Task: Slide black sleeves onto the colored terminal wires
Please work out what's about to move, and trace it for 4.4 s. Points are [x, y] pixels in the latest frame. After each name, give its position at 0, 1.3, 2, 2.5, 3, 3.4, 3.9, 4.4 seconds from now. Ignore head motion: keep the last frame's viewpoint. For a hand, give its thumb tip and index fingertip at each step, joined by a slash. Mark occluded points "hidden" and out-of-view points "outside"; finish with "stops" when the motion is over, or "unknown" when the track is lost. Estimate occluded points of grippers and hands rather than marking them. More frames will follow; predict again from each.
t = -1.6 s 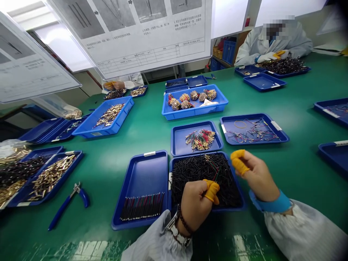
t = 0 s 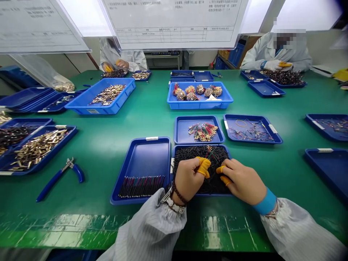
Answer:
bunch of colored terminal wires: [209, 156] [212, 155] [215, 158] [215, 158] [216, 161] stops
left hand: [209, 163]/[210, 174] [207, 163]/[208, 178] [211, 166]/[211, 181] [210, 166]/[212, 180] [214, 169]/[214, 184] [215, 170]/[214, 185] [215, 172]/[213, 187] [213, 173]/[208, 188]
right hand: [225, 176]/[221, 174] [220, 152]/[219, 152] [228, 148]/[226, 147] [228, 149]/[226, 147] [232, 148]/[231, 146] [229, 149]/[228, 145] [226, 150]/[225, 146] [222, 151]/[220, 148]

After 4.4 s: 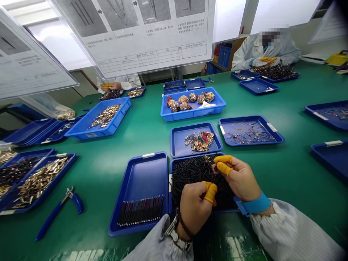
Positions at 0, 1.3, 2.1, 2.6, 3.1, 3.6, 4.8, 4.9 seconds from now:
black sleeve: [215, 168] [215, 169] [213, 171] [212, 179] [213, 183] stops
right hand: [218, 164]/[216, 159] [218, 164]/[217, 159] [217, 173]/[215, 165] [214, 176]/[212, 173] [213, 180]/[212, 173] [215, 181]/[212, 179] [214, 177]/[209, 180] [215, 177]/[209, 179]

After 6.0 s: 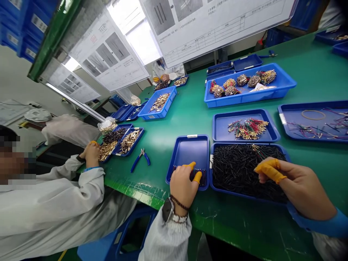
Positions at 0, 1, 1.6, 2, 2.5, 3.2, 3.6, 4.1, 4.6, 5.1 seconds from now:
bunch of colored terminal wires: hidden [251, 148] [248, 150] [252, 155] [257, 156] [255, 157] [258, 159] [258, 159] [249, 151] [254, 153]
left hand: [198, 175]/[196, 166] [245, 150]/[248, 146] [236, 151]/[237, 154] [249, 159]/[246, 166] [257, 159]/[256, 164] [258, 166]/[257, 182] [260, 169]/[256, 185] [257, 168]/[253, 183] [250, 161]/[249, 175] [252, 163]/[253, 175]
right hand: [265, 169]/[260, 174] [264, 149]/[262, 151] [267, 152]/[262, 149] [256, 155]/[255, 154] [276, 146]/[272, 144] [291, 139]/[290, 138] [286, 141]/[287, 147] [280, 143]/[281, 148] [276, 183]/[276, 181] [283, 186]/[275, 184]

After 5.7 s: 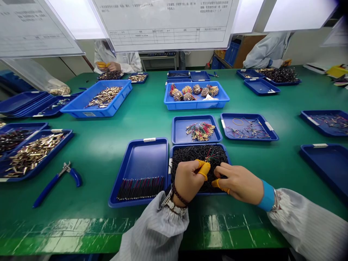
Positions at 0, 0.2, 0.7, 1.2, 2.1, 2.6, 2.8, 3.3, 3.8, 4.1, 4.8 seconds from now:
bunch of colored terminal wires: [208, 157] [208, 157] [206, 155] [209, 158] [212, 159] [212, 158] [213, 159] [210, 159] [224, 178] [251, 231] outside
black sleeve: hidden hidden [216, 153] [217, 152] [216, 154] [219, 151] [218, 153] [217, 155] [224, 180] [251, 233] outside
left hand: [207, 166]/[207, 177] [207, 166]/[206, 176] [206, 165]/[204, 177] [207, 166]/[204, 179] [207, 169]/[202, 182] [208, 168]/[203, 181] [209, 168]/[202, 182] [207, 169]/[202, 182] [224, 188]/[209, 199] [255, 253]/[237, 250] outside
right hand: [228, 184]/[223, 189] [225, 183]/[222, 189] [220, 152]/[218, 149] [224, 147]/[223, 145] [224, 150]/[224, 145] [226, 148]/[226, 142] [224, 150]/[225, 144] [219, 157]/[218, 147] [230, 180]/[230, 177] [260, 230]/[249, 221] outside

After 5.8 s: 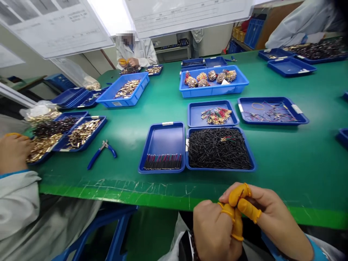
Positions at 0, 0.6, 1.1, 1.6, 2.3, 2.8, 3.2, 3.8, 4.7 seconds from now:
bunch of colored terminal wires: [209, 183] [177, 166] [177, 155] hidden hidden hidden hidden hidden hidden
black sleeve: [208, 186] [176, 168] [176, 158] hidden hidden hidden hidden hidden hidden
left hand: [232, 213]/[232, 237] [176, 171]/[174, 178] [177, 159]/[177, 161] [221, 144]/[220, 144] [218, 143]/[220, 144] [219, 143]/[221, 146] [222, 145]/[223, 149] stops
right hand: [236, 202]/[228, 204] [225, 182]/[221, 177] [234, 155]/[231, 149] [235, 136]/[230, 138] [227, 142]/[225, 143] [230, 137]/[226, 134] [228, 136]/[225, 136] [229, 141]/[223, 144] [231, 138]/[231, 138]

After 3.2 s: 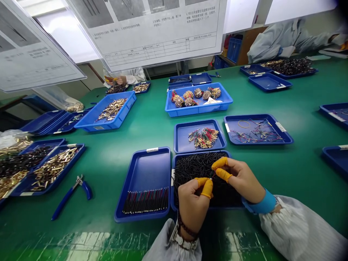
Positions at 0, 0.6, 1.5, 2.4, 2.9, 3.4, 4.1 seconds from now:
bunch of colored terminal wires: [212, 177] [209, 176] [214, 173] [217, 179] [217, 175] [215, 180] [220, 181]
left hand: [210, 183]/[213, 186] [208, 182]/[210, 186] [210, 182]/[213, 188] [223, 191]/[227, 200] [219, 188]/[222, 202] [217, 190]/[218, 211] [218, 192]/[218, 211]
right hand: [217, 172]/[213, 170] [218, 176]/[212, 180] [220, 174]/[219, 174] [222, 174]/[220, 171] [221, 171]/[225, 173] [239, 160]/[239, 159] [226, 170]/[227, 168]

